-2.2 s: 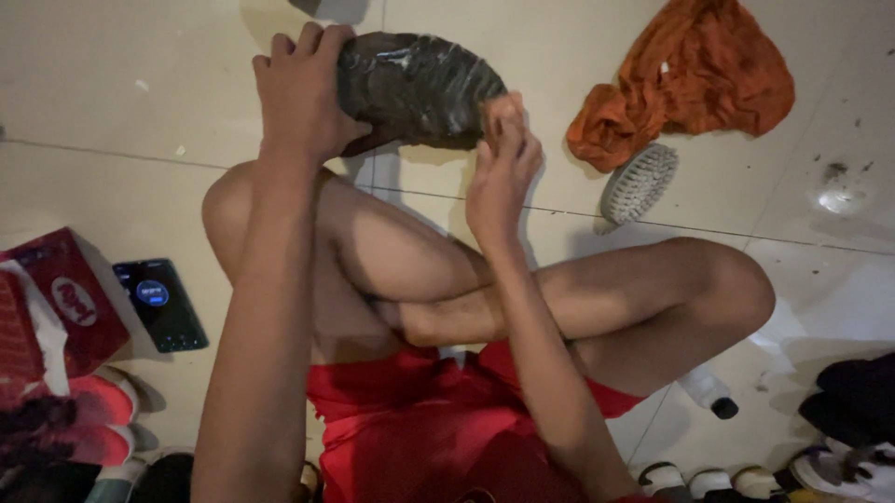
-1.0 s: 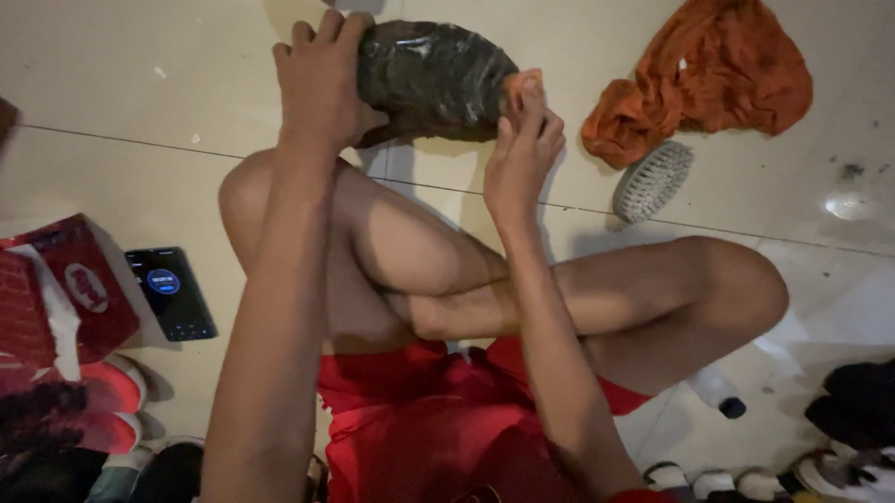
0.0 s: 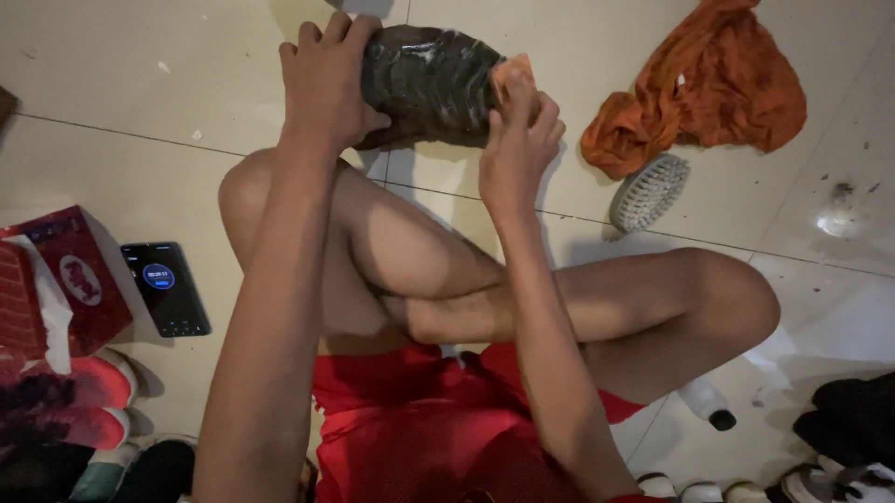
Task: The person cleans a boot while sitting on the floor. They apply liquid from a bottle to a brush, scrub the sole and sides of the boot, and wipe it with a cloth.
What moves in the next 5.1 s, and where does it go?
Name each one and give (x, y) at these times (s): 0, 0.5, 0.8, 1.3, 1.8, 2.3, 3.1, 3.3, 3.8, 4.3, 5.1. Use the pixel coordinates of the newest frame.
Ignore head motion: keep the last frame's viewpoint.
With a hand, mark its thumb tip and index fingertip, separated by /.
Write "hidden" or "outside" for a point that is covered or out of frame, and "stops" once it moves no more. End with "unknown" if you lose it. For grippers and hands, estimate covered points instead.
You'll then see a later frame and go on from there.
small rectangular wooden brush: (516, 88) (526, 87) (519, 137) (529, 111) (531, 110) (533, 111) (529, 127) (532, 112) (507, 83) (499, 79) (484, 133)
right hand: (499, 121)/(513, 76) (510, 112)/(519, 81) (504, 157)/(520, 118) (521, 129)/(534, 85) (525, 125)/(545, 90) (525, 122)/(543, 83) (531, 131)/(540, 103) (524, 125)/(542, 91) (489, 116)/(496, 74) (485, 111)/(491, 63) (461, 146)/(482, 106)

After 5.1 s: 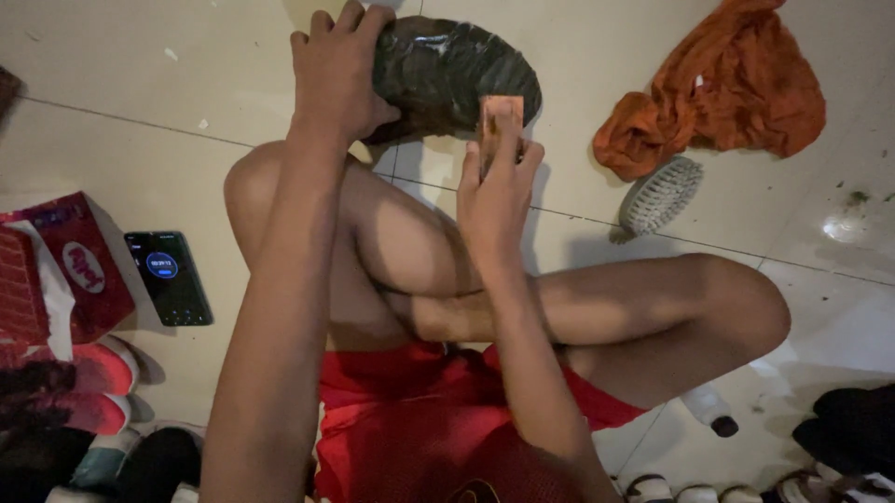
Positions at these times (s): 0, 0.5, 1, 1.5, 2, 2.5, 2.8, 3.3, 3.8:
small rectangular wooden brush: (501, 130) (507, 129) (505, 119) (504, 96) (520, 59) (505, 73) (524, 88) (491, 118) (483, 147)
right hand: (477, 143)/(501, 102) (484, 154)/(500, 111) (486, 143)/(496, 100) (478, 123)/(495, 79) (497, 75)/(512, 43) (484, 91)/(506, 52) (505, 112)/(523, 69) (482, 139)/(486, 100) (469, 167)/(476, 132)

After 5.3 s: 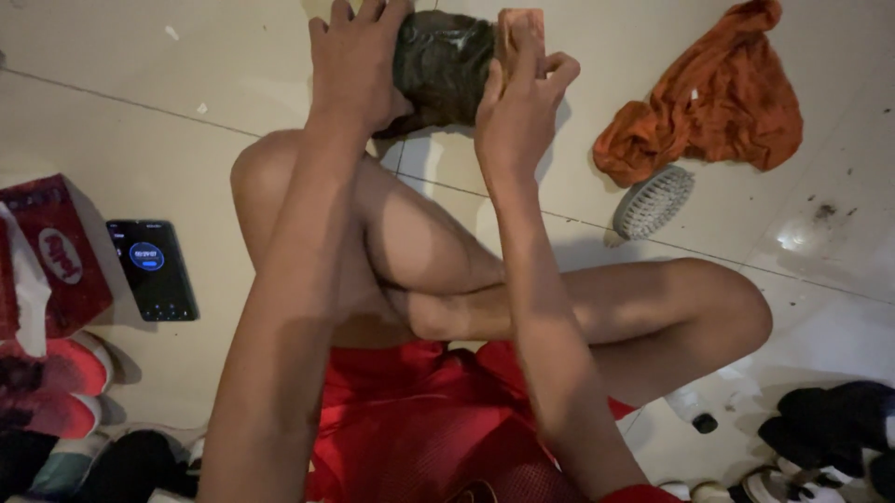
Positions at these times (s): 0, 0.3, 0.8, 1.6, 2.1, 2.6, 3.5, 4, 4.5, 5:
small rectangular wooden brush: (520, 46) (493, 102) (492, 85) (533, 122) (492, 106) (489, 138) (456, 70) (453, 80) (528, 199) (557, 228)
right hand: (499, 69)/(512, 34) (477, 126)/(498, 82) (476, 116)/(482, 75) (506, 148)/(521, 106) (476, 131)/(487, 109) (483, 157)/(482, 122) (453, 105)/(449, 69) (453, 119)/(448, 76) (545, 186)/(539, 169) (575, 194)/(568, 188)

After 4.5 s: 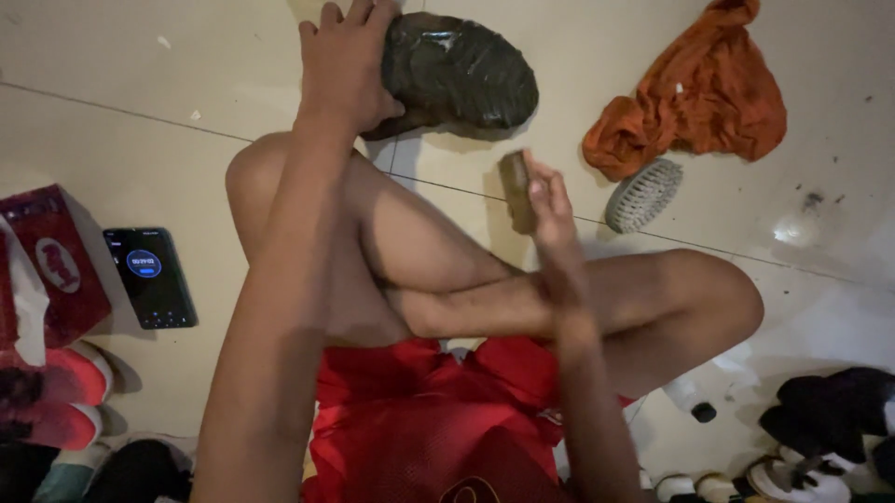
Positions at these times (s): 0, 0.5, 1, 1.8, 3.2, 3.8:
dark boot with black treaded sole: (439, 73) (442, 75) (451, 74) (414, 81) (446, 75) (435, 73)
small rectangular wooden brush: (519, 191) (549, 220) stops
orange cloth: (695, 101) (695, 101) (643, 112) (524, 75) (534, 85) (534, 81)
left hand: (395, 106)/(394, 8) (398, 113)/(393, 12) (398, 107)/(402, 18) (381, 89)/(400, 23) (397, 101)/(404, 20) (393, 101)/(406, 16)
right hand: (536, 180)/(530, 164) (567, 189)/(560, 183) (638, 103)/(630, 109) (454, 47)/(464, 20) (492, 103)/(488, 68) (467, 96)/(456, 52)

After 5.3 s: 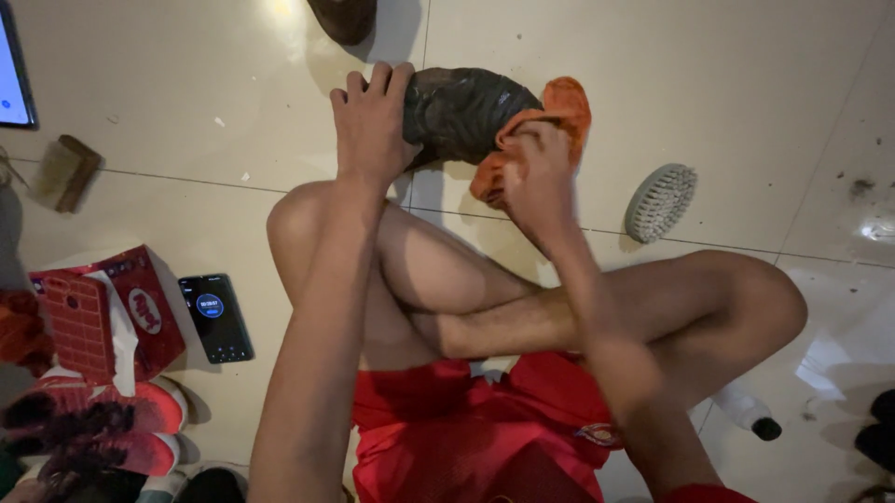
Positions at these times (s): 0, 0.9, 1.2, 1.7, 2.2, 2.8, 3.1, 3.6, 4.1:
orange cloth: (536, 137) (553, 154) (551, 144) (554, 140) (555, 148) (551, 152) (553, 154) (552, 154) (542, 161)
right hand: (522, 159)/(511, 139) (560, 157)/(545, 135) (562, 131)/(564, 108) (537, 157)/(531, 148) (560, 133)/(570, 112) (556, 129)/(551, 126) (553, 129)/(547, 124) (552, 126)/(553, 117) (540, 136)/(535, 134)

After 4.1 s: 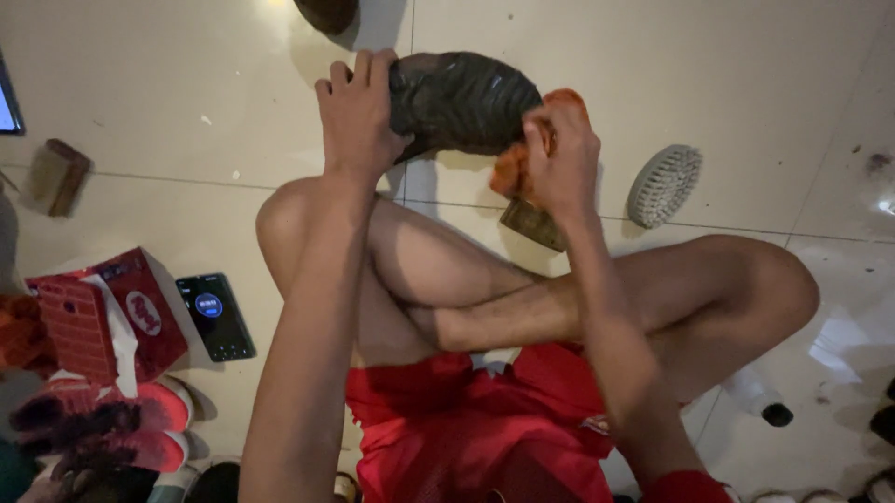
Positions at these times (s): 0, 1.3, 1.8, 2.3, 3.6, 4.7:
dark boot with black treaded sole: (449, 103) (451, 101) (461, 110) (461, 157) (476, 216) (489, 192)
small rectangular wooden brush: (534, 225) (534, 225) (532, 231) (567, 276) (522, 291) (501, 222)
orange cloth: (538, 147) (663, 80) stops
left hand: (408, 134)/(390, 55) (417, 135)/(379, 62) (434, 152)/(392, 82) (434, 204)/(400, 138) (440, 266)/(416, 190) (460, 237)/(430, 173)
right hand: (533, 122)/(528, 119) (683, 94)/(726, 58) (536, 257)/(545, 212) (552, 265)/(562, 257) (537, 272)/(553, 225) (494, 230)/(503, 187)

